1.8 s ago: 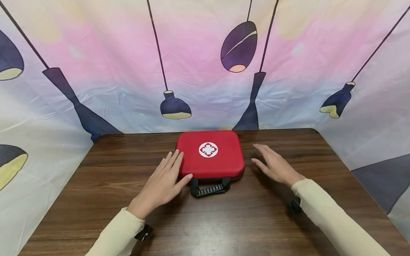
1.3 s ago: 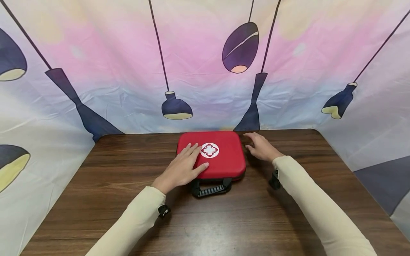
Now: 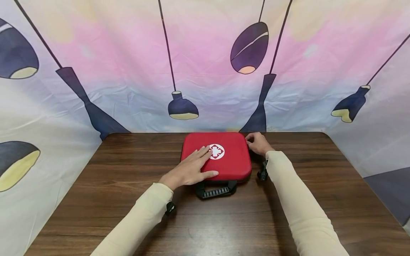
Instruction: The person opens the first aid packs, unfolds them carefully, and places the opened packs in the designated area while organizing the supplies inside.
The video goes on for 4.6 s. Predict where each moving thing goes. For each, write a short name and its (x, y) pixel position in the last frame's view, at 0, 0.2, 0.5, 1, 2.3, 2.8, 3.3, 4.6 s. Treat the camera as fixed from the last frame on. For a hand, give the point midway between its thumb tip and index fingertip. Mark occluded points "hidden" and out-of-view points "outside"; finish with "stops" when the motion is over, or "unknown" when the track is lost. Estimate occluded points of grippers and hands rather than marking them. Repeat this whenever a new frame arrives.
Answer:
red first aid case: (217, 157) (216, 157) (216, 157) (216, 157) (216, 158) (216, 158) (215, 159) (201, 166)
right hand: (240, 143) (242, 142) (243, 142) (246, 148) (249, 181) (237, 187) (243, 181) (233, 152)

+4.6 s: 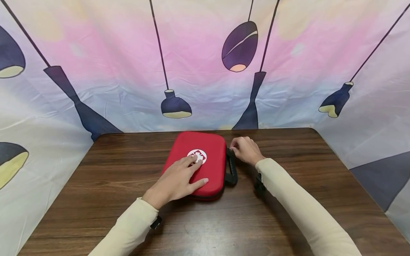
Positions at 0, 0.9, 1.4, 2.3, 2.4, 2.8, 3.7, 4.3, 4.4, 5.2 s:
right hand: (226, 149) (226, 149) (228, 154) (233, 169) (233, 171) (232, 178) (225, 195) (226, 195) (228, 193) (236, 162)

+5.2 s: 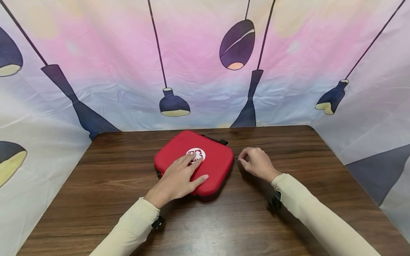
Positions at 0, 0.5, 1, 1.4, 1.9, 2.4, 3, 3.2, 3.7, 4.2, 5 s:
red first aid case: (195, 162) (194, 166) (196, 165) (197, 165) (197, 165) (197, 165) (197, 165) (197, 165) (198, 165) (197, 165) (194, 171)
right hand: (235, 160) (229, 150) (227, 147) (230, 150) (233, 159) (236, 171) (236, 183) (234, 186) (233, 189) (238, 174) (229, 151)

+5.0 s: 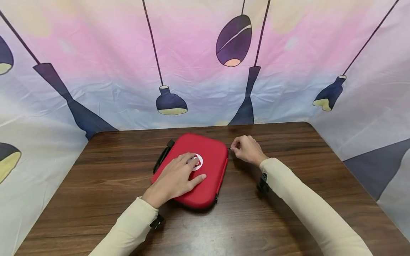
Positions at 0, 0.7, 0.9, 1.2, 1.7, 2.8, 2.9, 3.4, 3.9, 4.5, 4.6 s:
red first aid case: (192, 169) (198, 169) (199, 168) (199, 167) (201, 165) (199, 164) (199, 164) (200, 165) (201, 162) (203, 160) (204, 159)
left hand: (196, 169) (203, 170) (204, 169) (205, 168) (206, 166) (167, 180) (167, 187) (168, 189) (168, 183) (174, 174) (176, 171)
right hand: (227, 149) (222, 143) (223, 143) (226, 145) (227, 147) (226, 148) (224, 151) (218, 160) (219, 160) (223, 160) (224, 160)

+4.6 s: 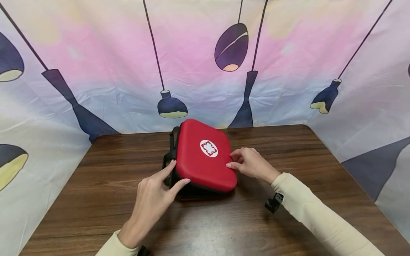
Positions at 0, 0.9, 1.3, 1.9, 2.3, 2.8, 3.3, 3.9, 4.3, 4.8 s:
red first aid case: (204, 160) (206, 160) (210, 160) (211, 161) (213, 161) (218, 161) (217, 160) (224, 163) stops
left hand: (177, 172) (199, 162) (209, 162) (179, 163) (163, 176) (165, 178) (159, 176) stops
right hand: (223, 161) (202, 152) (208, 152) (225, 148) (234, 146) (251, 146) (264, 147) (279, 164) (280, 171) (271, 163)

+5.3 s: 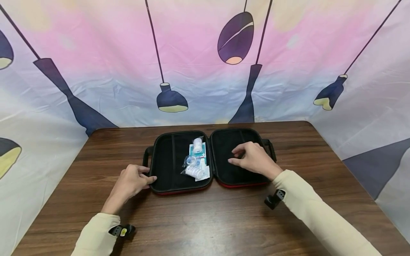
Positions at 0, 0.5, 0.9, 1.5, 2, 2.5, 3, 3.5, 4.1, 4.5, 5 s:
wrapped white gauze roll: (194, 172) (194, 172) (194, 171) (196, 170) (214, 156) (239, 148) (249, 143) (251, 139) (249, 140) (249, 140) (246, 141)
right hand: (226, 158) (200, 168) (193, 173) (194, 172) (213, 160) (239, 151) (248, 145) (249, 142) (246, 140) (246, 140) (243, 142)

